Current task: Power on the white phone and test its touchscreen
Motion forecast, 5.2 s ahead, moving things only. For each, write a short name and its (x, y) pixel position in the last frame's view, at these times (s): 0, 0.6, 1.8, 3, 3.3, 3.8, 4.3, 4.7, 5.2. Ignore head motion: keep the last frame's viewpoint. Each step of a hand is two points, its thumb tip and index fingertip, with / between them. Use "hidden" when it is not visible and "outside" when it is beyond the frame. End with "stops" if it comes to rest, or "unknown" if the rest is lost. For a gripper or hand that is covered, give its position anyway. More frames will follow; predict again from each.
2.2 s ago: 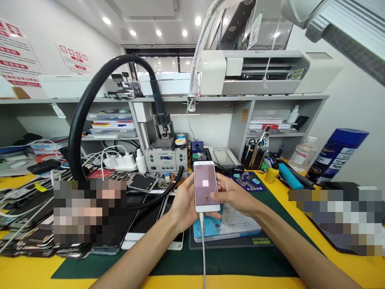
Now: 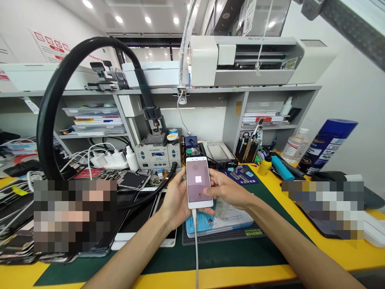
right hand: (200, 193)/(194, 173) (200, 193)/(194, 171) (201, 191)/(205, 157) (200, 195)/(199, 162) (195, 203)/(195, 166) (196, 201)/(197, 166) (201, 196)/(196, 166) (202, 191)/(196, 166) (203, 188)/(196, 166)

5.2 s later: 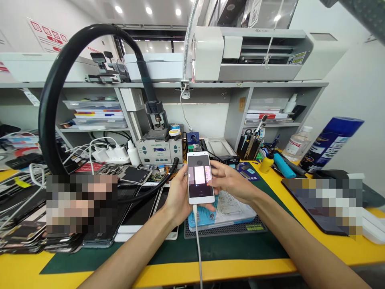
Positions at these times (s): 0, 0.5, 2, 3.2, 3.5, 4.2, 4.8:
right hand: (207, 184)/(199, 161) (209, 164)/(201, 166) (203, 177)/(200, 165) (204, 172)/(199, 165) (204, 175)/(200, 165) (211, 161)/(207, 173) (215, 160)/(206, 174)

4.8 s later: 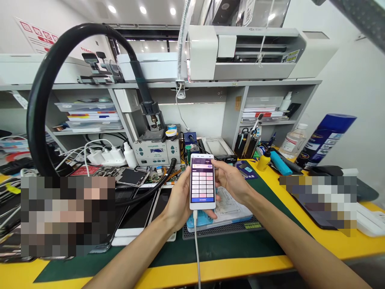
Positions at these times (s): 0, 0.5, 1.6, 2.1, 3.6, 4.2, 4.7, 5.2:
right hand: (212, 160)/(203, 174) (204, 176)/(198, 165) (204, 174)/(197, 165) (211, 159)/(201, 172) (207, 163)/(201, 170) (206, 163)/(199, 169) (207, 163)/(201, 170) (211, 159)/(207, 176)

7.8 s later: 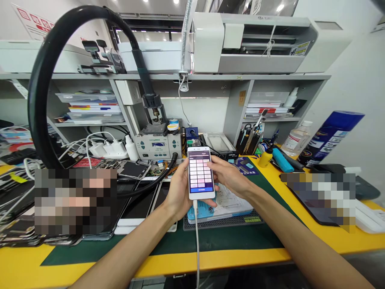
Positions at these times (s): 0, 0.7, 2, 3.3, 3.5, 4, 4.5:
right hand: (206, 163)/(198, 160) (204, 171)/(202, 157) (207, 164)/(202, 161) (204, 162)/(202, 162) (209, 159)/(202, 161) (211, 158)/(204, 163) (209, 164)/(202, 163)

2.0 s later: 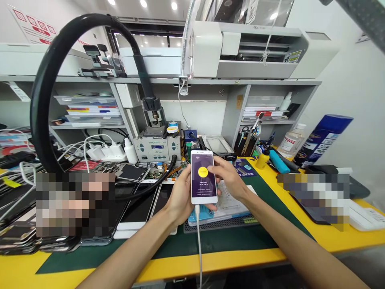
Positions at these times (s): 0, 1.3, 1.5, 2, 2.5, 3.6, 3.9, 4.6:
right hand: (207, 166)/(202, 163) (204, 164)/(202, 164) (208, 161)/(202, 163) (210, 160)/(204, 165) (209, 166)/(202, 165) (214, 157)/(207, 167) stops

